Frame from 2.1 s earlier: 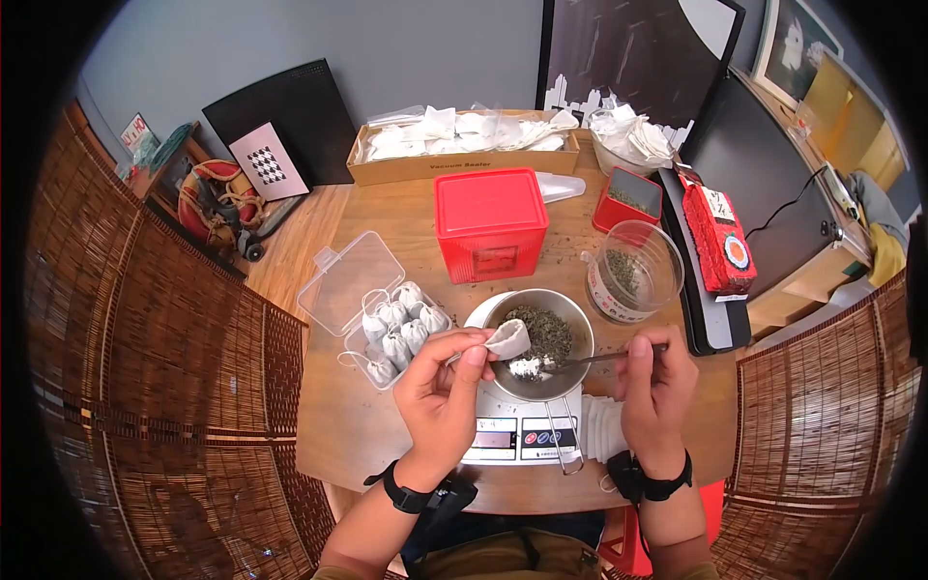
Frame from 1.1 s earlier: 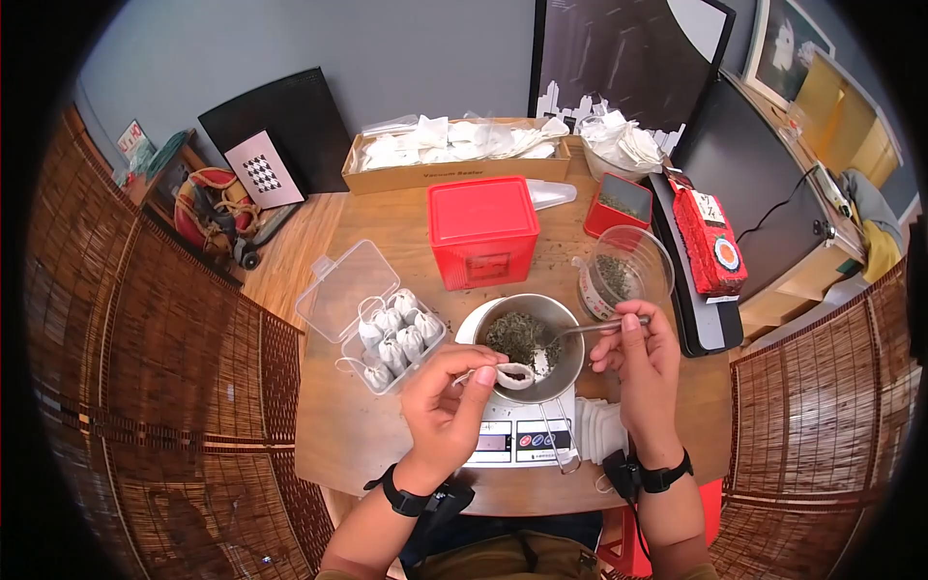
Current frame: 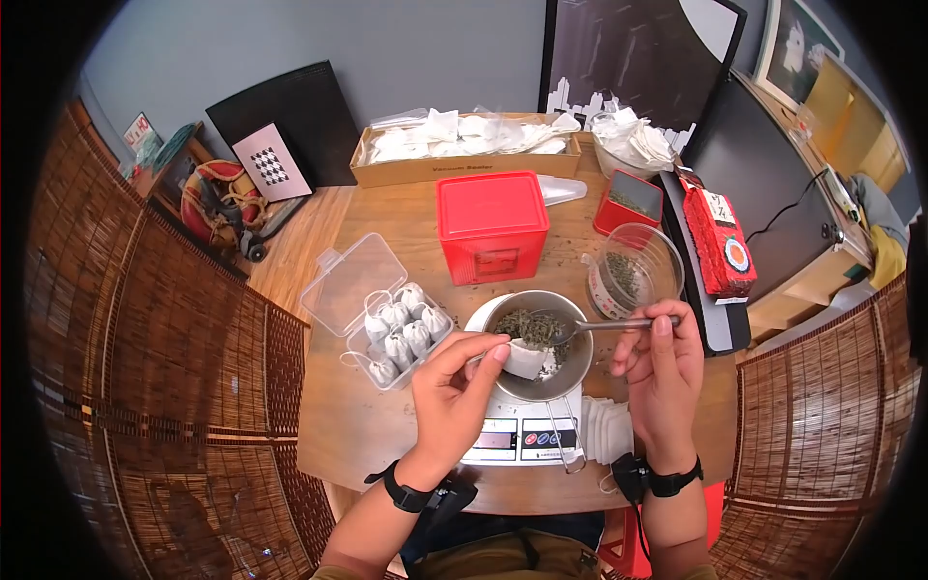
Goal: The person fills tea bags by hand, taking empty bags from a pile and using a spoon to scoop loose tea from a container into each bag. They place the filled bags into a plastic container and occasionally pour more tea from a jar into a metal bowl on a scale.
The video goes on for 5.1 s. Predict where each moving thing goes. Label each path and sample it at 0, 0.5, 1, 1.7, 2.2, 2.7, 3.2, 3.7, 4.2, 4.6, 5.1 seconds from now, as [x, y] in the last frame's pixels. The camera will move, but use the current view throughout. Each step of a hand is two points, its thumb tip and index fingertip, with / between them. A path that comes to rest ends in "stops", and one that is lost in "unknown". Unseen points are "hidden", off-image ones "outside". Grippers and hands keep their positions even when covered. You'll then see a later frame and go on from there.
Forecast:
white drawstring tea bag: [525, 360] [523, 361] [523, 360] [523, 356] [525, 353] [512, 343] [500, 365] [513, 368] stops
metal spoon: [597, 325] [597, 327] [593, 330] [593, 337] [595, 335] [598, 339] [581, 341] [577, 332] [581, 327] [587, 321] [591, 330]
left hand: [502, 351]/[506, 335] [501, 352]/[505, 335] [501, 354]/[507, 334] [499, 353]/[505, 334] [501, 353]/[505, 335] [489, 350]/[493, 336] [476, 352]/[481, 337] [489, 353]/[496, 343] [496, 354]/[500, 340] stops
right hand: [664, 319]/[650, 312] [664, 327]/[651, 318] [665, 331]/[653, 323] [661, 348]/[649, 336] [661, 350]/[651, 337] [656, 319]/[647, 321] [617, 326]/[615, 330] [612, 327]/[614, 315] [626, 316]/[618, 313] [650, 311]/[639, 307] [662, 318]/[650, 309]

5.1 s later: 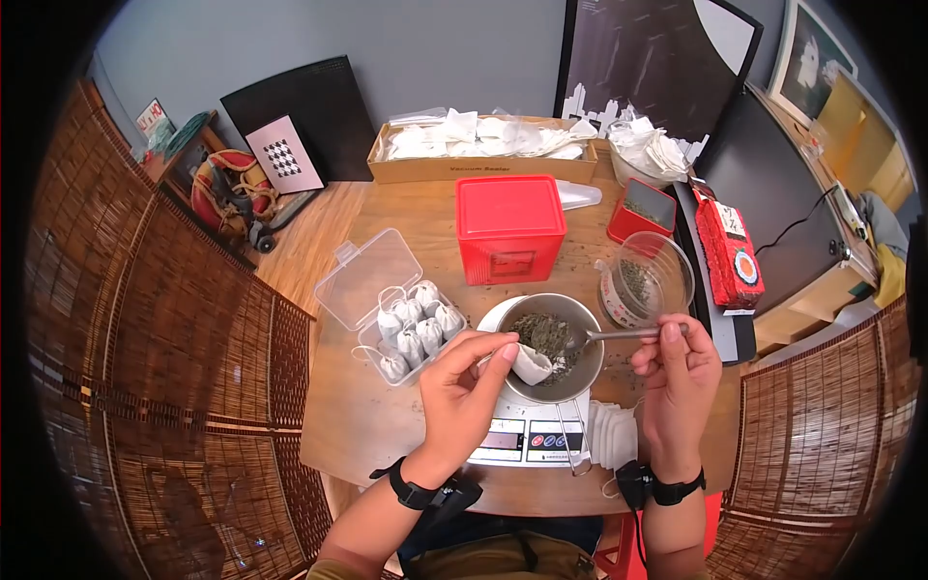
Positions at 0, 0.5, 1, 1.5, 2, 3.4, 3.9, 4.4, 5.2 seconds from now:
left hand: [512, 352]/[517, 334] [514, 354]/[517, 335] [515, 353]/[516, 334] [513, 354]/[515, 334] [512, 353]/[514, 334] [493, 353]/[500, 342] [504, 357]/[510, 345] stops
right hand: [672, 325]/[662, 316] [672, 332]/[664, 319] [674, 337]/[668, 323] [673, 345]/[670, 330] [665, 357]/[665, 343] [623, 333]/[620, 324] [639, 324]/[631, 316] [663, 321]/[652, 313] [665, 343]/[662, 325]

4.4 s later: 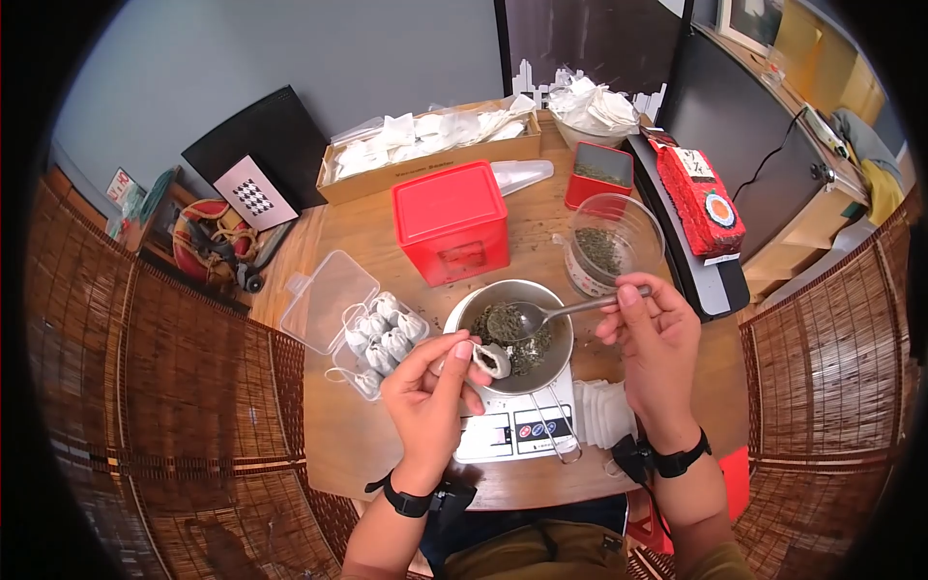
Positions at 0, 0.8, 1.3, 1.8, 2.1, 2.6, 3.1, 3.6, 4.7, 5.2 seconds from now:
white drawstring tea bag: [492, 360] [493, 361] [493, 363] [493, 361] [491, 360] [487, 339] [492, 360] [501, 363] [510, 358] [510, 357]
metal spoon: [566, 310] [572, 325] [566, 338] [567, 360] [549, 389] [579, 334] [573, 331] [557, 316] [573, 304] [573, 306]
right hand: [625, 288]/[614, 280] [628, 312]/[623, 293] [627, 338]/[629, 312] [621, 376]/[630, 351] [608, 390]/[606, 365] [634, 317]/[635, 307] [602, 313]/[611, 316] [587, 310]/[592, 296] [643, 277]/[627, 274] [645, 285]/[632, 277]

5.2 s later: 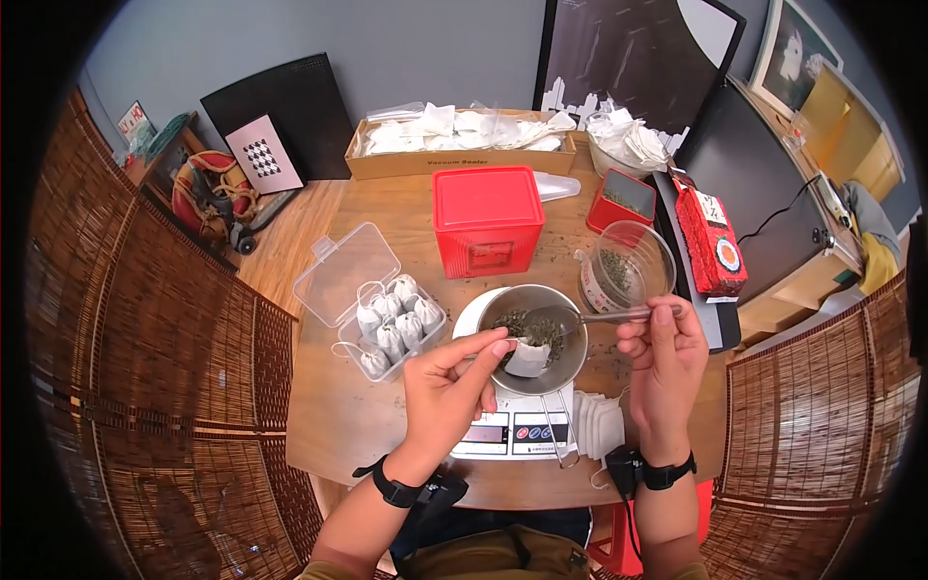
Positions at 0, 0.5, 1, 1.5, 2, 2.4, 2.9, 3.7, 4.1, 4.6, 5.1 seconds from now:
metal spoon: [594, 318] [605, 316] [581, 349] [576, 323] [593, 314] [600, 319] [597, 326] [595, 340] [601, 337] [589, 334] [548, 339]
right hand: [663, 309]/[652, 300] [666, 319]/[657, 309] [619, 319]/[619, 320] [607, 315]/[601, 312] [648, 303]/[636, 303] [657, 307]/[647, 305] [657, 318]/[649, 310] [648, 351]/[652, 338] [644, 343]/[648, 332] [614, 338]/[623, 331] [552, 360]/[554, 350]

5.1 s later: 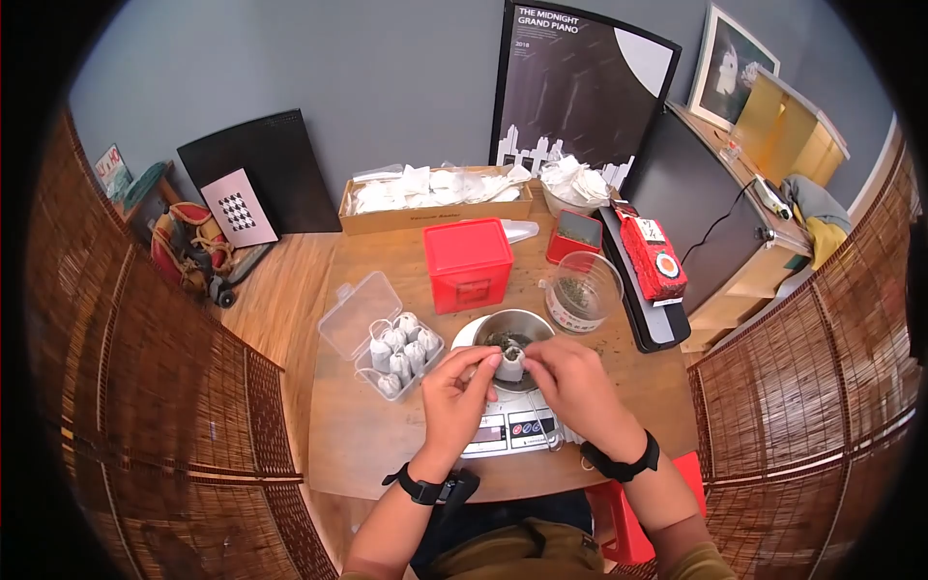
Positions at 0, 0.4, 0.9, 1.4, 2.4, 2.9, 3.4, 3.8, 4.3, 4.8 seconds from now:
white drawstring tea bag: [510, 364] [511, 359] [510, 363] [504, 364] [373, 365] stops
metal spoon: [528, 345] hidden hidden hidden hidden [527, 350] [541, 333] [485, 371] [466, 365] [470, 365]
metal bowl with wire handle: [513, 342] [513, 342] [513, 342] [513, 342] [513, 342] [513, 342] [513, 342] [513, 342] [515, 349] [620, 259]
left hand: [497, 361]/[500, 352] [494, 361]/[499, 352] [489, 359]/[495, 349] [480, 359]/[484, 352] [468, 351]/[459, 340] [473, 343]/[475, 346] [483, 351]/[490, 354] [478, 352]/[498, 365] [453, 340]/[473, 363] [457, 339]/[477, 360]
right hand: [533, 360]/[533, 353] [528, 362]/[529, 356] [510, 380]/[512, 347] [504, 378]/[505, 350] [371, 346]/[378, 338] [564, 340]/[579, 331] [560, 361]/[568, 360] [514, 386]/[515, 386] [551, 408]/[533, 422] [647, 312]/[637, 323]

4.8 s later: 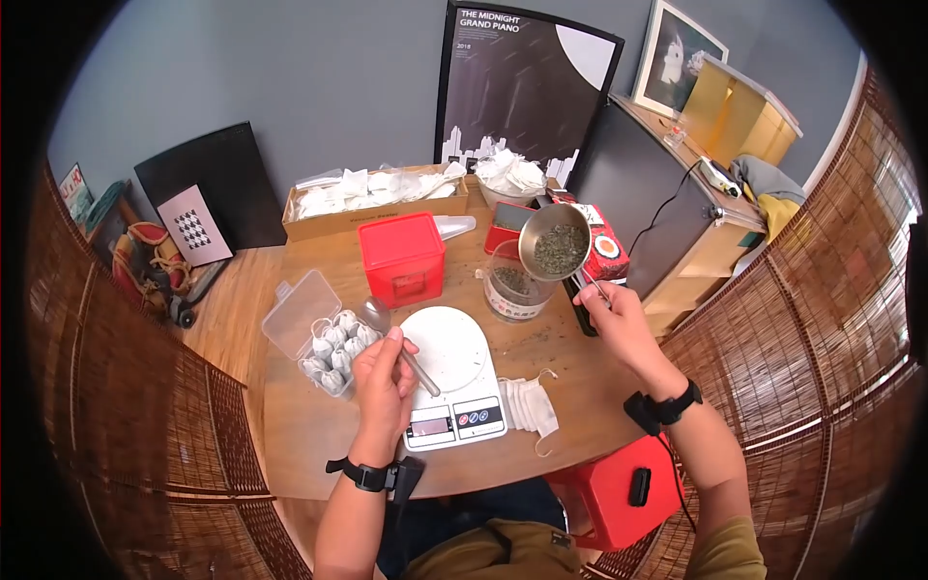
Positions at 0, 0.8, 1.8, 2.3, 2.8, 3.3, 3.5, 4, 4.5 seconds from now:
metal spoon: [406, 355] [410, 352] [394, 351] [397, 354] [412, 355] [457, 353] stops
metal bowl with wire handle: [554, 242] [548, 234] [439, 333] stops
left hand: [390, 329]/[412, 350] [397, 330]/[417, 352] [369, 328]/[397, 344] [376, 331]/[404, 347] [399, 338]/[427, 352] [420, 344]/[417, 337] [418, 343]/[408, 329] [399, 337]/[388, 316] [321, 385]/[316, 372]
right hand: [584, 291]/[576, 304] [583, 299]/[592, 303] [467, 390]/[455, 408] [500, 400]/[505, 370] [438, 389]/[447, 396] [477, 369]/[486, 389] [471, 372]/[476, 395] [512, 441]/[509, 448] [462, 467]/[462, 473]

